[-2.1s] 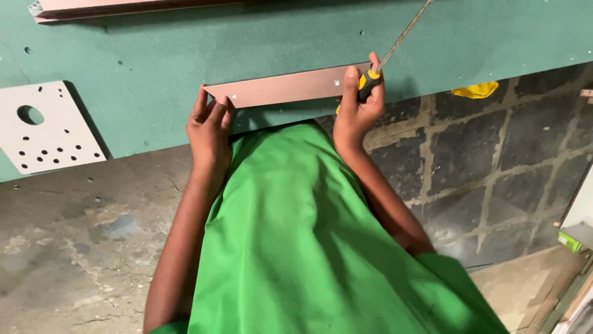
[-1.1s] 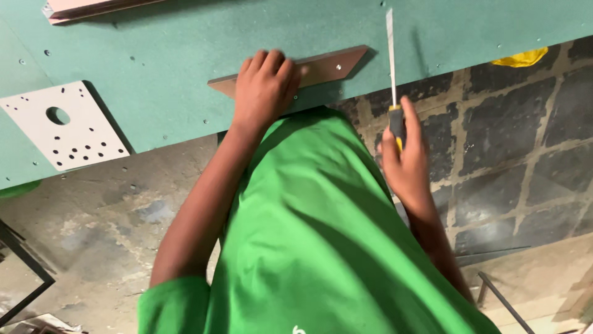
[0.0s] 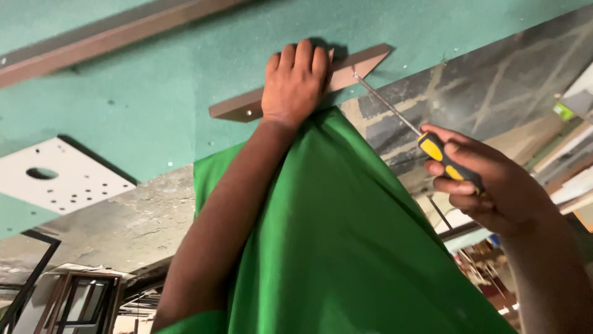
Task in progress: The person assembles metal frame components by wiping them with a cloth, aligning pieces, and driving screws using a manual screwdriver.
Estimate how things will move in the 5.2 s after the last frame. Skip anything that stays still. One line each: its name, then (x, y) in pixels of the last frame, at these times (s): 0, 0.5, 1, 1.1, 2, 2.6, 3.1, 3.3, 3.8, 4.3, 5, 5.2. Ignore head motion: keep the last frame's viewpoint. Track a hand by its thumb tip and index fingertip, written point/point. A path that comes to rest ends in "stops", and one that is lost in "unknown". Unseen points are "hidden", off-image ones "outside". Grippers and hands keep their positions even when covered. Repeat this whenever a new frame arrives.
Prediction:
yellow and black screwdriver: (419, 135) (384, 139) (422, 105) (427, 103) (399, 101) (384, 111) (367, 125) (367, 101) (364, 90) (395, 77) (480, 93) (521, 101)
short mitred brown metal profile: (301, 85) (308, 66) (328, 40) (333, 37) (325, 36) (299, 39) (282, 31) (281, 25) (272, 5) (294, 34) (320, 70) (313, 75)
left hand: (331, 55)/(316, 60) (339, 45)/(323, 50) (351, 31)/(330, 39) (349, 27)/(330, 36) (320, 43)/(311, 52) (325, 49)/(321, 19) (314, 38)/(313, 13) (311, 29)/(310, 7) (303, 14)/outside (319, 39)/(320, 19) (347, 59)/(331, 19) (351, 57)/(337, 18)
right hand: (453, 150)/(425, 132) (389, 182)/(394, 149) (435, 139)/(437, 107) (438, 143)/(436, 112) (416, 145)/(407, 108) (404, 119)/(389, 119) (406, 117)/(394, 115) (384, 98)/(370, 98) (377, 81)/(351, 80) (387, 87)/(382, 68) (412, 124)/(395, 105) (533, 113)/(514, 86)

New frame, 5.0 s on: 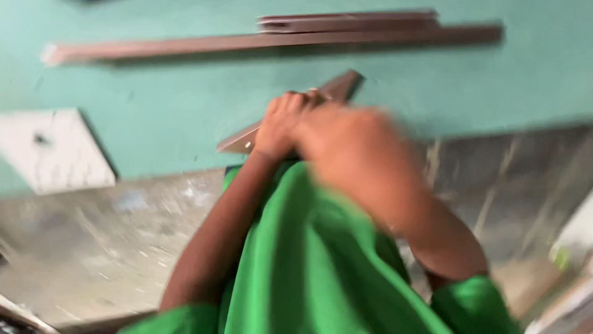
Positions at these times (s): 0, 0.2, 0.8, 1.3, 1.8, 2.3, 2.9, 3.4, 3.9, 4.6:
yellow and black screwdriver: (376, 144) (392, 148) (387, 173) (261, 185) (247, 176) (231, 170) (277, 150) (251, 149) (208, 151) (161, 172)
short mitred brown metal profile: (292, 116) (285, 117) (283, 107) (269, 99) (271, 94) (254, 109) (254, 109) (254, 109) (267, 83) (254, 91)
left hand: (314, 116)/(307, 85) (316, 115)/(310, 84) (268, 137)/(244, 93) (238, 129)/(224, 99) (239, 122)/(227, 97) (276, 179)/(275, 158) (298, 172)/(292, 156) (277, 166)/(266, 151) (236, 200)/(228, 193) (166, 232)/(174, 200)
right hand: (327, 146)/(317, 128) (399, 159)/(387, 136) (400, 204)/(395, 190) (282, 226)/(270, 212) (267, 213)/(255, 203) (197, 190)/(198, 170) (214, 130)/(242, 134) (300, 26)/(299, 36) (274, 43)/(294, 56) (257, 50)/(273, 65)

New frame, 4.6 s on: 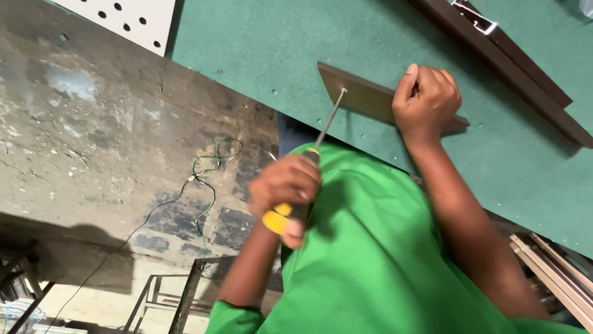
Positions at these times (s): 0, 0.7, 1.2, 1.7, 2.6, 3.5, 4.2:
yellow and black screwdriver: (312, 153) (378, 129) (369, 110) (371, 124) (443, 165) (384, 191) (368, 191)
short mitred brown metal profile: (389, 102) (380, 93) (397, 94) (406, 99) (426, 126) hidden (371, 128)
left hand: (299, 236)/(303, 192) (421, 153)/(397, 144) (329, 197)/(327, 141) (318, 158)/(323, 144) (411, 161)/(438, 134) unknown
right hand: (413, 64)/(415, 87) (383, 70)/(391, 82) (394, 70)/(404, 84) (400, 65)/(408, 81) (421, 211)/(460, 191) (383, 235)/(391, 201) (359, 187)/(362, 169)

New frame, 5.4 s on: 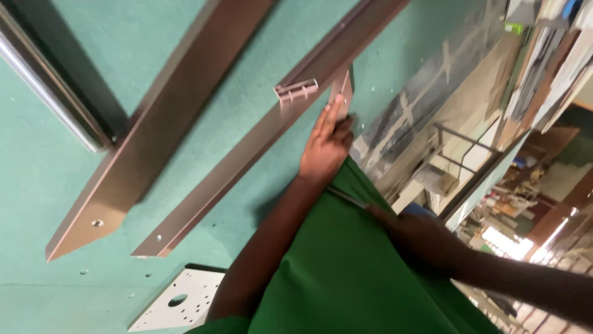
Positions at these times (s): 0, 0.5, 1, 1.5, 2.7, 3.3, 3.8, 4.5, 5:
yellow and black screwdriver: (372, 210) (373, 212) (367, 206) (462, 170) (494, 8) (512, 2) (521, 5) (525, 5) (510, 9)
short mitred brown metal profile: (334, 121) (334, 117) (335, 118) (355, 107) outside outside outside outside hidden
short mitred brown metal profile: (334, 45) (334, 45) (334, 45) (334, 45) (334, 45) (334, 45) (347, 5) outside (296, 113)
left hand: (347, 139)/(345, 134) (351, 130)/(352, 127) (338, 122)/(349, 118) (339, 88)/(348, 73) outside outside (350, 46)/(344, 1) (375, 50)/(361, 41) (317, 129)/(309, 125)
right hand: (392, 239)/(373, 207) (377, 224)/(361, 205) (376, 215)/(359, 197) (450, 189)/(451, 167) (479, 24)/(486, 7) (484, 18)/(492, 4) (494, 19)/(503, 3) (494, 21)/(505, 3) (491, 35)/(499, 12)

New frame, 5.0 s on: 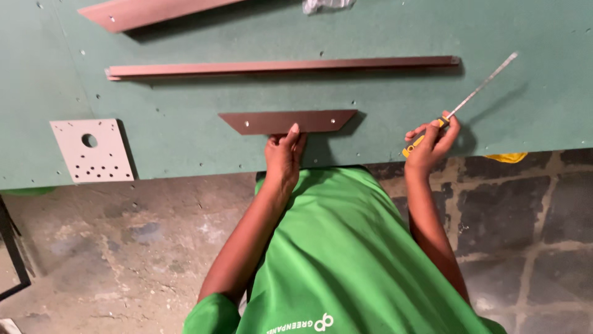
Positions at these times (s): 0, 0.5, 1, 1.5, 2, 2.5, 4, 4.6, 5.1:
yellow and black screwdriver: (454, 111) (384, 174) (376, 169) (367, 158) (383, 165) (396, 155) (391, 180) (391, 147) (387, 145)
short mitred brown metal profile: (289, 122) (296, 117) (310, 124) (316, 141) (319, 160) (321, 165) (336, 167) (331, 160) (328, 149)
left hand: (294, 127)/(292, 127) (305, 133)/(301, 110) (338, 109)/(333, 102) (338, 103)/(331, 99) (345, 106)/(336, 102) (341, 99)/(336, 102) (348, 101)/(341, 109) (348, 102)/(344, 104) (354, 92)/(350, 92)
right hand: (440, 124)/(448, 113) (392, 200)/(400, 177) (376, 193)/(382, 170) (368, 181)/(373, 157) (386, 173)/(386, 173) (403, 167)/(405, 160) (387, 188)/(382, 190) (387, 157)/(399, 151) (387, 166)/(390, 142)

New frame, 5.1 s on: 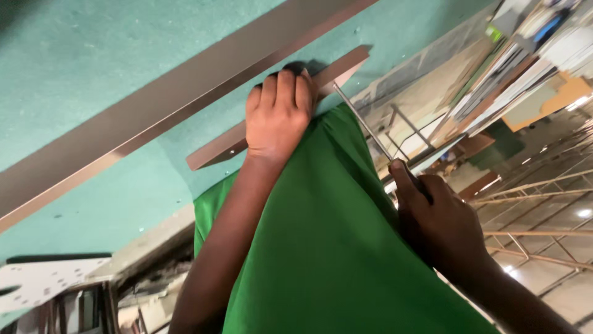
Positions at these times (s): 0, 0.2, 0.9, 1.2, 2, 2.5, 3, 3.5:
yellow and black screwdriver: (389, 158) (383, 162) (370, 149) (379, 139) (378, 153) (372, 171) (365, 197) (432, 128)
short mitred brown metal profile: (280, 111) (283, 111) (282, 108) (286, 107) (294, 127) (285, 135) (298, 139) (292, 131)
left hand: (303, 75)/(298, 82) (300, 77)/(295, 95) (278, 90)/(282, 115) (285, 87)/(287, 109) (295, 97)/(294, 116) (297, 96)/(289, 110) (306, 95)/(298, 109) (296, 89)/(281, 104)
right hand: (402, 201)/(397, 164) (400, 211)/(391, 168) (394, 158)/(372, 162) (392, 156)/(382, 139) (405, 166)/(398, 179) (382, 149)/(379, 137) (350, 227)/(361, 213) (454, 133)/(451, 119)

